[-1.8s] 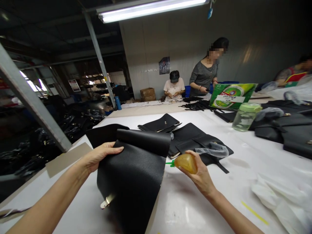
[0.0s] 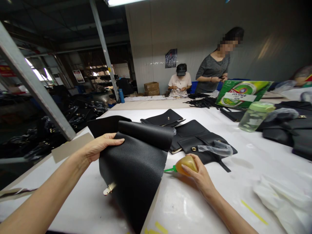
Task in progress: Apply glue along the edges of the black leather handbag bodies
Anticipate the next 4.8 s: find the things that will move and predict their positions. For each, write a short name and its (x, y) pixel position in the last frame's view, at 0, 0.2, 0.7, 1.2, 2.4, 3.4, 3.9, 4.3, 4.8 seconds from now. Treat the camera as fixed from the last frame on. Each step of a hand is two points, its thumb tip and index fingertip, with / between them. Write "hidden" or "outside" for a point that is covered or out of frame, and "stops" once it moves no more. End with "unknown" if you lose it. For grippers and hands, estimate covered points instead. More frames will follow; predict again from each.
amber glue bottle with green nozzle: (186, 166) (186, 171) (186, 176) (188, 174) (187, 164) (185, 158) (186, 160) (186, 157) (194, 169)
right hand: (185, 166)/(187, 158) (185, 169)/(187, 160) (186, 172)/(188, 164) (188, 172)/(191, 163) (185, 164)/(189, 156) (184, 157)/(188, 150) (184, 158)/(187, 151) (184, 156)/(188, 149) (193, 165)/(193, 160)

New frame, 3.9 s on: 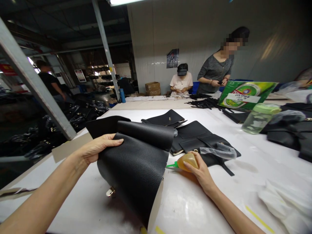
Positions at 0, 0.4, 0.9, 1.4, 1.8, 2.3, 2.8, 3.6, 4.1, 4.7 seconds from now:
black leather handbag body: (134, 167) (135, 168) (134, 170) (134, 173) stops
amber glue bottle with green nozzle: (187, 162) (188, 159) (196, 172) (192, 183) (192, 186) (194, 189) (193, 189) (194, 183) (192, 188) (194, 201)
left hand: (124, 143)/(128, 141) (124, 144)/(128, 141) (122, 147)/(127, 143) (123, 150)/(126, 145) (123, 153)/(126, 149) stops
right hand: (186, 160)/(189, 153) (186, 158)/(190, 151) (195, 168)/(195, 163) (189, 182)/(193, 170) (189, 184)/(193, 172) (191, 187)/(194, 175) (191, 193)/(194, 177) (191, 185)/(196, 172) (189, 189)/(193, 175) (191, 202)/(194, 187)

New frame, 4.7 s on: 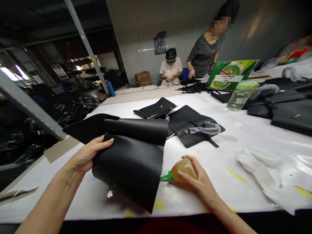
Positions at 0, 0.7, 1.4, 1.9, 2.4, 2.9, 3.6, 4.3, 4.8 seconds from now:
black leather handbag body: (130, 158) (130, 159) (129, 159) (136, 164) (127, 156) (129, 161) (129, 161) (129, 162) (129, 164)
amber glue bottle with green nozzle: (183, 171) (184, 179) (192, 176) (211, 177) (208, 168) (183, 147) (180, 153) (179, 151) (177, 164)
left hand: (116, 142)/(119, 137) (114, 143)/(117, 138) (116, 142)/(120, 134) (124, 120)/(124, 130) (103, 152)/(107, 148) (109, 163)/(113, 160) stops
right hand: (180, 172)/(184, 161) (181, 182)/(184, 168) (194, 173)/(192, 165) (213, 169)/(207, 163) (211, 162)/(206, 156) (181, 144)/(187, 139) (178, 150)/(182, 143) (177, 152)/(181, 145) (175, 164)/(178, 153)

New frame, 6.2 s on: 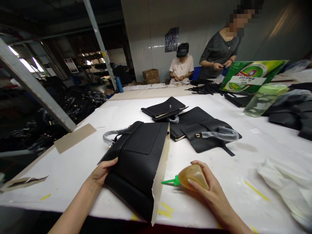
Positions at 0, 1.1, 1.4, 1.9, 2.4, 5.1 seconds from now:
black leather handbag body: (136, 164) (135, 162) (135, 162) (135, 159) (133, 155) hidden
amber glue bottle with green nozzle: (192, 178) (191, 181) (187, 196) (191, 201) (209, 188) (193, 192)
left hand: (118, 160)/(123, 157) (117, 160)/(122, 156) (117, 160)/(121, 156) (113, 162)/(116, 156) (116, 152)/(118, 146) unknown
right hand: (191, 182)/(193, 167) (190, 182)/(193, 166) (186, 193)/(187, 174) (187, 201)/(188, 181) (211, 181)/(204, 172) (191, 189)/(190, 175)

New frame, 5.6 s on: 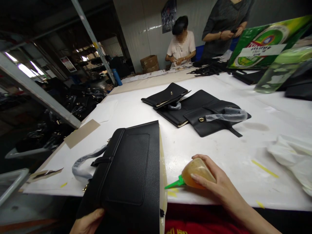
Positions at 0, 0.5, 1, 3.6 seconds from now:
amber glue bottle with green nozzle: (196, 174) (195, 186) (198, 174) hidden

